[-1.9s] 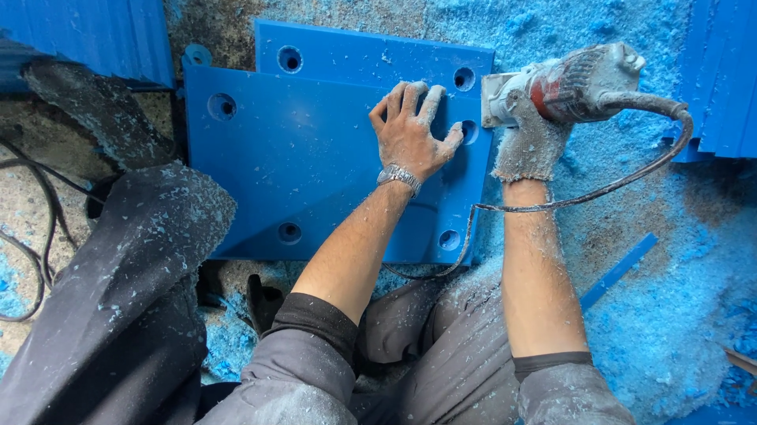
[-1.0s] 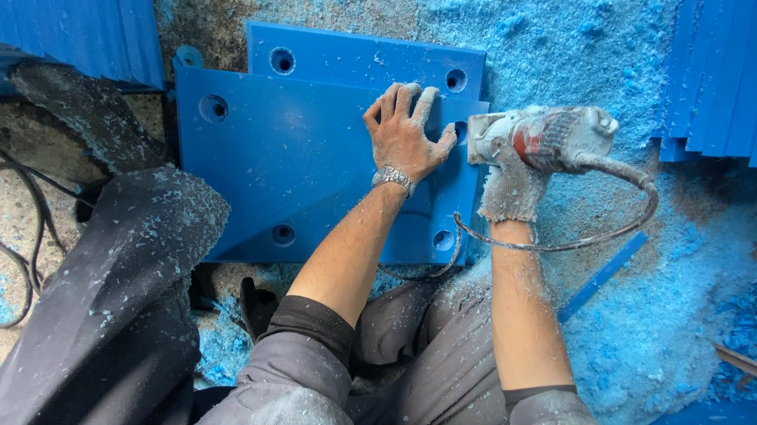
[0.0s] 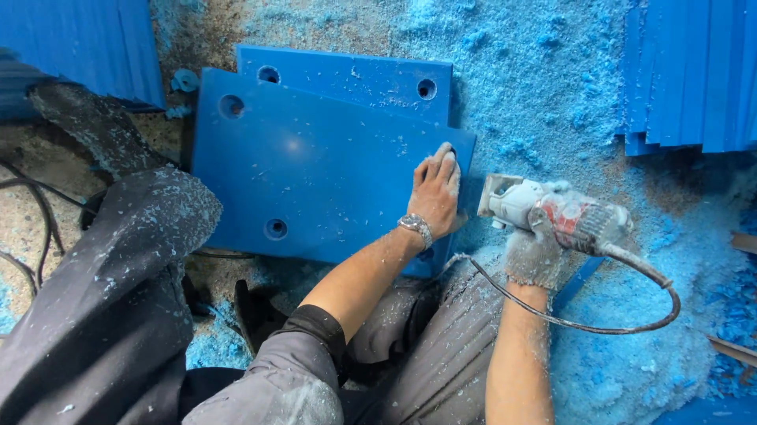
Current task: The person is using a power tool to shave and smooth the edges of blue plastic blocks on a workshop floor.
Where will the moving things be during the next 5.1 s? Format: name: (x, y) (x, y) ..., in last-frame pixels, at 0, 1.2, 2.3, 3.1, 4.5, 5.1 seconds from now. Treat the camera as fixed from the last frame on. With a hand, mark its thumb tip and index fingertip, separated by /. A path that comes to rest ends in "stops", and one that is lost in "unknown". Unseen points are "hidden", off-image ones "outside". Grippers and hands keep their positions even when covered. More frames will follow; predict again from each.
corded handheld trim router: (556, 215) (529, 264) (463, 240) (475, 249) (470, 244) (469, 238)
blue plastic plate with holes: (328, 171) (370, 118) (375, 125) (377, 124) (369, 126) (365, 128)
left hand: (459, 213)/(451, 163) (402, 267)/(437, 227) (420, 278)/(422, 228) (426, 273)/(432, 228) (424, 271)/(408, 224) (426, 263)/(409, 225)
right hand: (533, 215)/(564, 192) (500, 261)/(527, 252) (440, 260)/(444, 245) (444, 258)/(464, 239) (438, 256)/(443, 247) (438, 251)/(442, 241)

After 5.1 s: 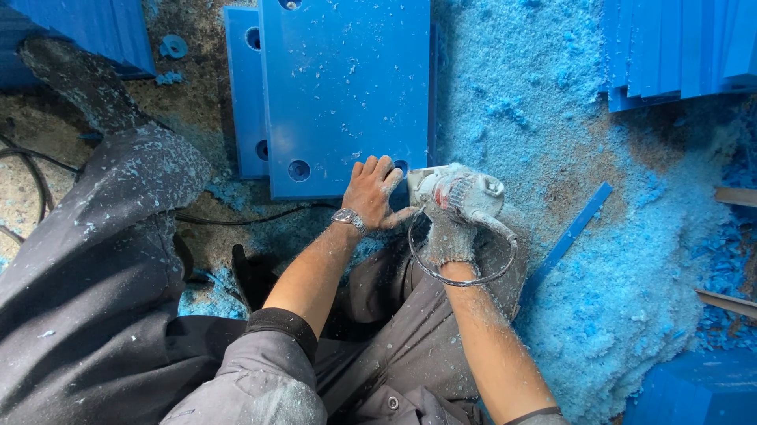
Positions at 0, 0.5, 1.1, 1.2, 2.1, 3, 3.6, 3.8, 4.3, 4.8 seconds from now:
corded handheld trim router: (458, 192) (457, 188) (458, 180) (458, 180) (463, 175) (463, 162) (463, 154) (464, 151) (463, 143) (465, 137)
left hand: (413, 212)/(396, 175) (412, 207)/(396, 177) (413, 201)/(397, 176) (413, 201)/(397, 177) (413, 197)/(397, 178) stops
right hand: (428, 206)/(432, 198) (426, 202)/(430, 196) (428, 195)/(435, 182) (429, 196)/(436, 183) (429, 190)/(433, 181) (426, 177)/(433, 169) (425, 165)/(437, 156) (430, 167)/(437, 158) (426, 156)/(441, 146) (429, 151)/(446, 139)

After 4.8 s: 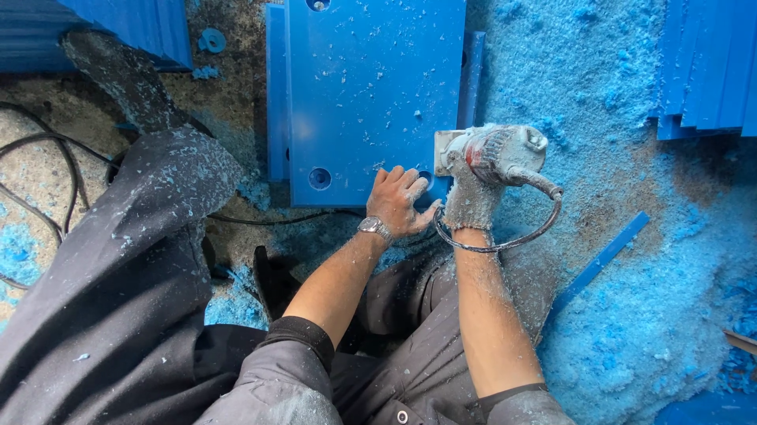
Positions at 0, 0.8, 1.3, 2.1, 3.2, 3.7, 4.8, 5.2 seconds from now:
corded handheld trim router: (492, 155) (496, 142) (499, 134) (500, 122) (505, 101) (507, 91) (511, 70) (513, 62)
right hand: (454, 165)/(472, 154) (454, 150)/(475, 138) (457, 144)/(477, 134) (458, 133)/(486, 117) (463, 113)/(493, 98) (463, 101)/(503, 81) (467, 86)/(506, 69) (466, 82)/(504, 64)

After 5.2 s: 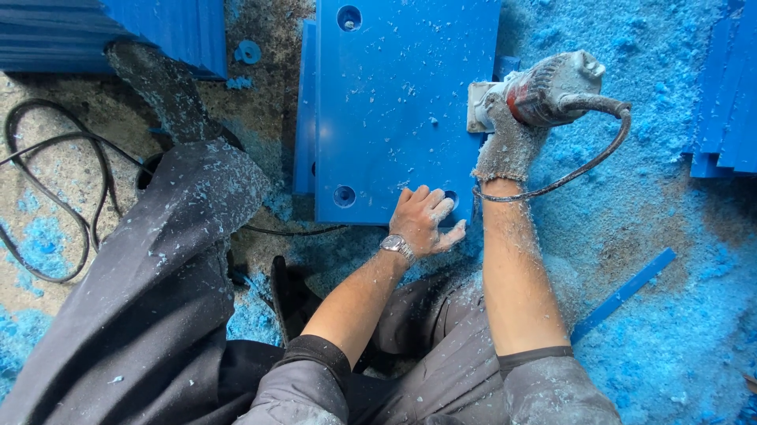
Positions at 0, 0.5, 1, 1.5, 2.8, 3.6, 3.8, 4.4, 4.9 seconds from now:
corded handheld trim router: (539, 94) (531, 118) (483, 204) (482, 214) (493, 198) (499, 179) (502, 176) (505, 167) (511, 156)
blue plastic plate with holes: (406, 98) (403, 117) (378, 163) (379, 168) (377, 152) stops
left hand: (460, 228)/(448, 209) (456, 248)/(446, 229) (396, 293)/(399, 281) (416, 126)/(417, 31) (423, 111)/(425, 16) stops
right hand: (491, 111)/(529, 95) (486, 130)/(511, 112) (448, 216)/(458, 204) (449, 216)/(458, 212) (453, 208)/(462, 197) (455, 185)/(466, 178) (458, 181)/(468, 175) (463, 176)/(479, 167) (465, 162)/(485, 152)

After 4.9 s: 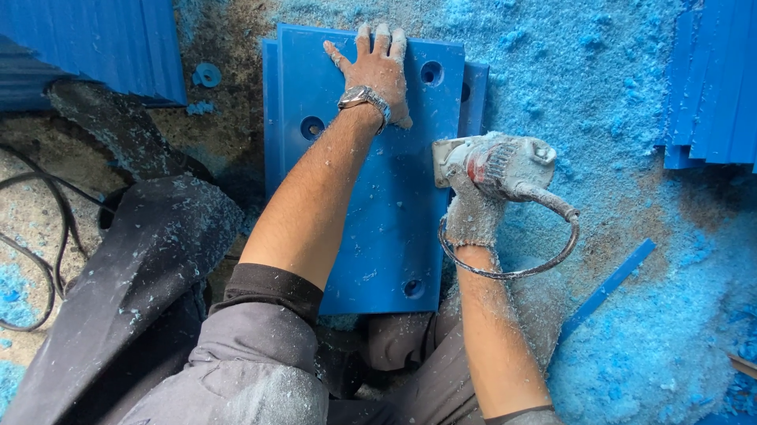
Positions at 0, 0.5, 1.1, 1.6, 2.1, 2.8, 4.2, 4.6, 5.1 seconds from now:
corded handheld trim router: (496, 166) (499, 156) (504, 144) (505, 136) (508, 126) (513, 109) (522, 72) (528, 60) (531, 46)
blue plastic plate with holes: (364, 168) (365, 164) (366, 163) (365, 162) (367, 161) (367, 159) (372, 153) stops
left hand: (407, 125)/(399, 29) (407, 123)/(400, 26) (408, 122)/(401, 24) (411, 121)/(401, 22) (411, 119)/(402, 18) (412, 117)/(402, 14) (412, 108)/(403, 4) stops
right hand: (451, 176)/(470, 164) (454, 167)/(477, 151) (459, 160)/(486, 143) (460, 150)/(490, 133) (464, 136)/(497, 120) (467, 119)/(505, 103) (473, 85)/(513, 60) (477, 73)/(516, 48) (477, 60)/(520, 35)

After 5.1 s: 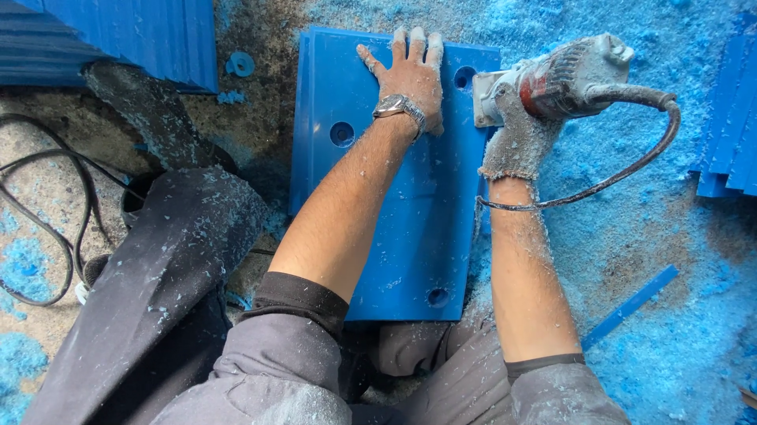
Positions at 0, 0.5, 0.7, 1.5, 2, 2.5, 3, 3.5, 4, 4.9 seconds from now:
corded handheld trim router: (554, 84) (558, 72) (560, 68) (566, 49) (569, 38) (576, 29) (548, 125) (558, 80) (564, 39) (575, 11)
right hand: (501, 93)/(542, 73) (505, 85)/(550, 66) (505, 82)/(551, 62) (511, 67)/(562, 46) (513, 57)/(567, 36) (520, 49)/(577, 27) (496, 125)/(540, 109) (504, 86)/(550, 68) (511, 55)/(564, 37) (517, 33)/(576, 6)

